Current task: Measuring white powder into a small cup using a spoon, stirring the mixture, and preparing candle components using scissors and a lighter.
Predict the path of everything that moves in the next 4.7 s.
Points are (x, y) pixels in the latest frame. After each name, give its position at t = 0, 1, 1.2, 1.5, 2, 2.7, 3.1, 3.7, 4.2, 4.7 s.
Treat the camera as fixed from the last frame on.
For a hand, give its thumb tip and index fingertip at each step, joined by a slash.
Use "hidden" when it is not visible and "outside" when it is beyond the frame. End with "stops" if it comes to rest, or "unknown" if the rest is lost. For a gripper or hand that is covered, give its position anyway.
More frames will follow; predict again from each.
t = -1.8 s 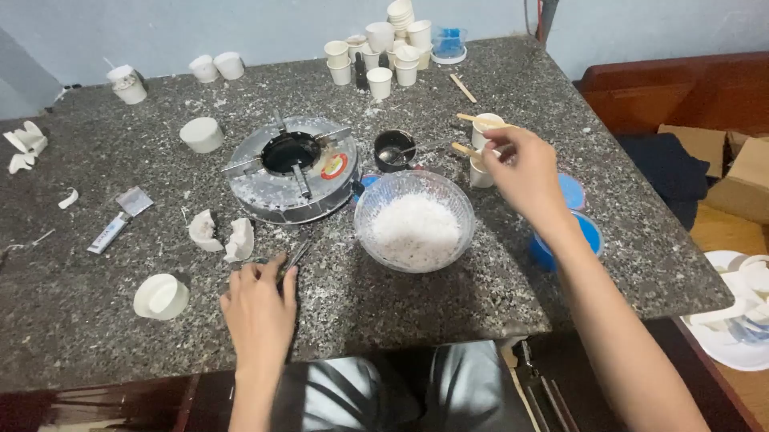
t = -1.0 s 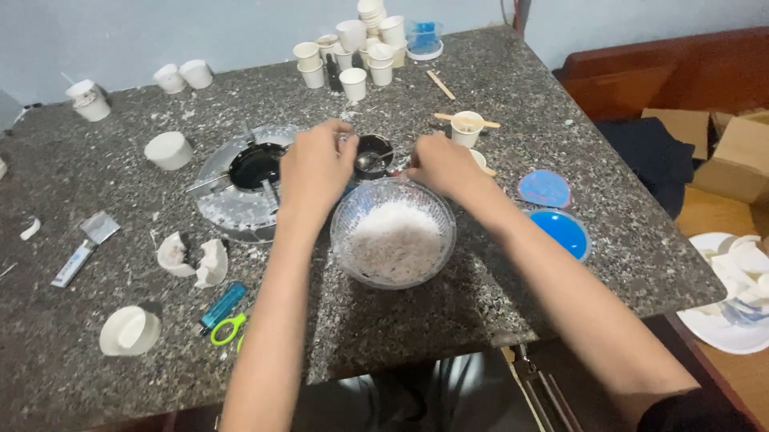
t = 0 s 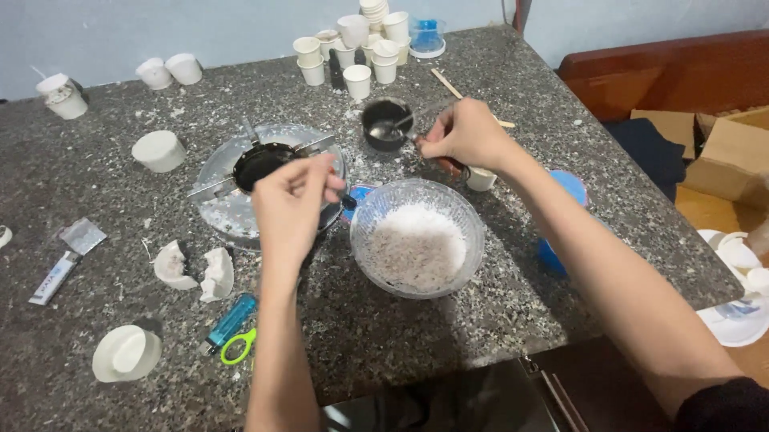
small black pot with wooden handle: (388, 125) (353, 150) (362, 157) (369, 173) (382, 161) (404, 176) (418, 187) (415, 182) (408, 180) (396, 161)
metal spoon: (400, 122) (385, 150) (437, 133) (454, 181) (453, 209) (468, 171) (462, 160) (449, 183) (470, 166) (456, 199)
left hand: (324, 161)/(337, 157) (353, 178)/(371, 188) (347, 186)/(371, 196) (345, 215)/(361, 220) (342, 193)/(350, 192) (359, 202)/(368, 190) (369, 209)/(382, 197) (366, 212)/(376, 188) (361, 210)/(368, 186) (352, 193)/(357, 172)
right hand: (416, 159)/(429, 155) (417, 137)/(404, 135) (475, 103)/(468, 138) (470, 147)/(478, 179) (455, 178)/(458, 201) (501, 142)/(487, 151) (499, 135)/(477, 146) (480, 160)/(465, 174) (518, 133)/(502, 159) (462, 164)/(457, 190)

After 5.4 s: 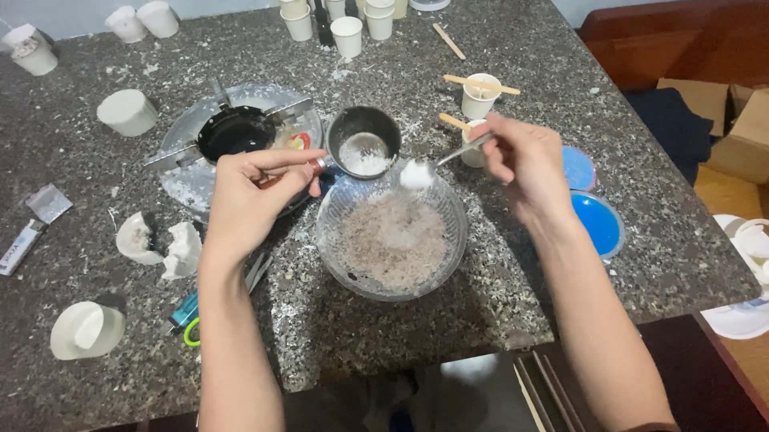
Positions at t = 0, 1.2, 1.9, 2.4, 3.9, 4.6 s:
small black pot with wooden handle: (363, 143) (387, 170) (370, 151) (375, 152) (384, 160) (382, 163)
metal spoon: (454, 155) (428, 154) (443, 166) (425, 186) (425, 153) (438, 143)
left hand: (311, 174)/(325, 149) (332, 196)/(343, 171) (321, 182)/(329, 156) (322, 182)/(333, 155) (332, 190)/(341, 163) (332, 190)/(338, 165)
right hand: (491, 114)/(471, 130) (477, 129)/(454, 145) (474, 121)/(456, 146) (443, 152)/(438, 170) (466, 131)/(447, 145) (494, 116)/(476, 142)

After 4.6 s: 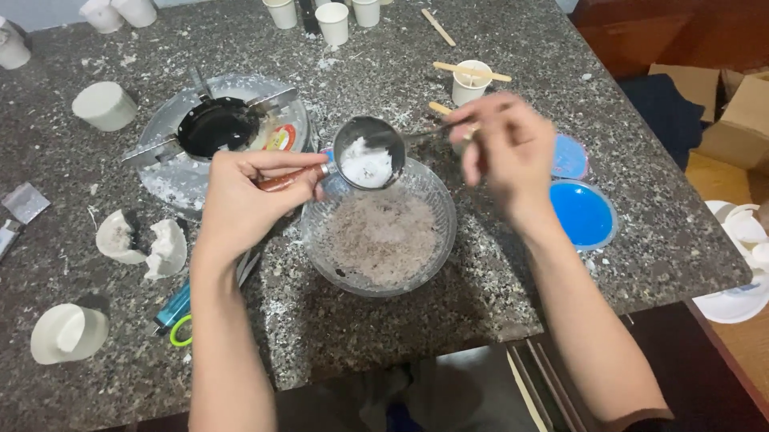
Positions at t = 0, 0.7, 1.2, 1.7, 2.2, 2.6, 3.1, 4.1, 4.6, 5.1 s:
small black pot with wooden handle: (369, 154) (374, 102) (372, 104) (364, 126) (396, 148) (390, 143) (390, 143) (363, 114) (397, 121) (354, 107)
metal spoon: (427, 132) (413, 177) (406, 189) (439, 153) (450, 116) (436, 135) (427, 149) (460, 152) (420, 181) (448, 146)
left hand: (317, 183)/(323, 157) (339, 152)/(338, 126) (335, 150)/(336, 129) (324, 160)/(331, 132) (347, 178)/(357, 157) (343, 172)/(351, 151) (344, 174)/(352, 153) (320, 154)/(324, 127) (358, 161)/(357, 138) (321, 154)/(320, 123)
right hand: (484, 102)/(466, 130) (428, 144)/(423, 161) (414, 162)/(413, 184) (472, 129)/(453, 132) (485, 92)/(464, 104) (475, 99)/(454, 124) (457, 120)/(442, 141) (495, 86)/(474, 120) (435, 144)/(428, 165) (480, 108)/(462, 120)

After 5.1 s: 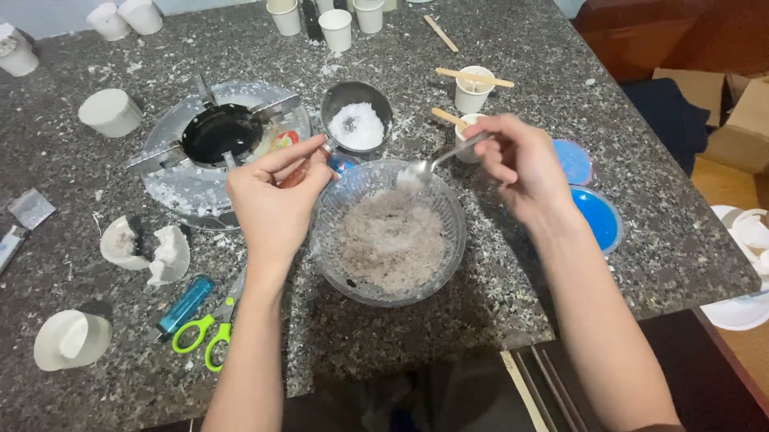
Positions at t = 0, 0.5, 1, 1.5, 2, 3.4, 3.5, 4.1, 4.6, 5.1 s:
small black pot with wooden handle: (356, 118) (400, 145) (395, 133) (394, 130) (382, 127) (384, 130) (382, 129) (377, 133) (390, 138) (398, 141)
metal spoon: (449, 155) (455, 117) (441, 140) (436, 134) (479, 120) (411, 191) (413, 199) (449, 123) (444, 140) (436, 139)
left hand: (323, 164)/(321, 133) (359, 178)/(364, 153) (356, 175)/(355, 149) (358, 174)/(353, 148) (351, 164)/(346, 138) (347, 167)/(348, 143) (346, 166)/(347, 143) (342, 173)/(346, 144) (352, 175)/(356, 153) (357, 177)/(360, 154)
right hand: (482, 117)/(464, 129) (501, 90)/(472, 103) (480, 116)/(455, 132) (474, 122)/(448, 127) (544, 92)/(499, 105) (420, 162)/(422, 186) (420, 165)/(423, 192) (505, 97)/(482, 102) (487, 105)/(461, 124) (468, 124)/(451, 135)

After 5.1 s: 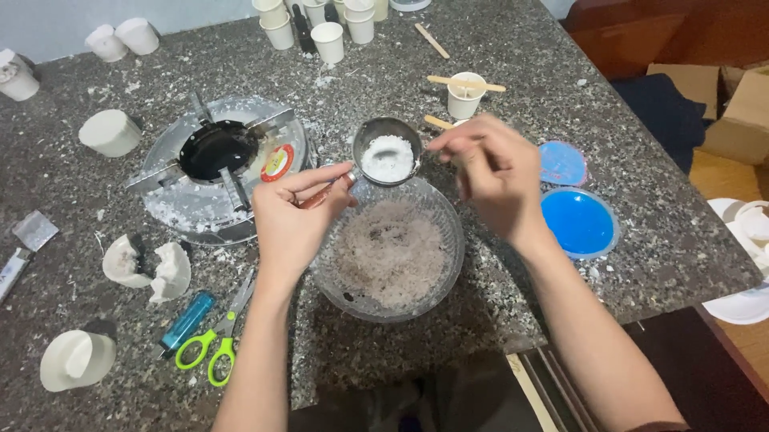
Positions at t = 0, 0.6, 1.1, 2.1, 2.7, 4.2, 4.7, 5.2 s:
small black pot with wooden handle: (387, 151) (386, 151) (379, 143) (366, 144) stops
metal spoon: (424, 148) (426, 145) (466, 129) (394, 210) (396, 210) (397, 211) (412, 206) (409, 202)
left hand: (348, 188)/(350, 166) (346, 188)/(351, 166) (348, 185)/(344, 159) (339, 180)/(336, 153) (339, 181)/(337, 155) (334, 178)/(337, 154) stops
right hand: (455, 131)/(439, 143) (460, 129)/(440, 138) (532, 91)/(497, 104) (409, 169)/(405, 185) (410, 171)/(413, 196) (403, 195)/(405, 212) (422, 163)/(424, 196) (426, 163)/(418, 175)

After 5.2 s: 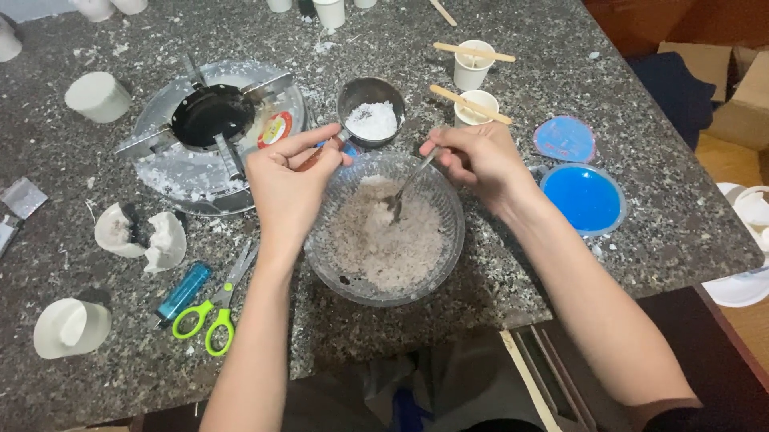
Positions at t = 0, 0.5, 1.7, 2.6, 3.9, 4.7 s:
metal spoon: (413, 176) (440, 102) (419, 117) (403, 179) (436, 114) (435, 93)
right hand: (432, 136)/(424, 148) (487, 78)/(462, 91) (459, 101)/(439, 102) (425, 131)/(419, 150) (486, 89)/(468, 92) (475, 81)/(456, 86)

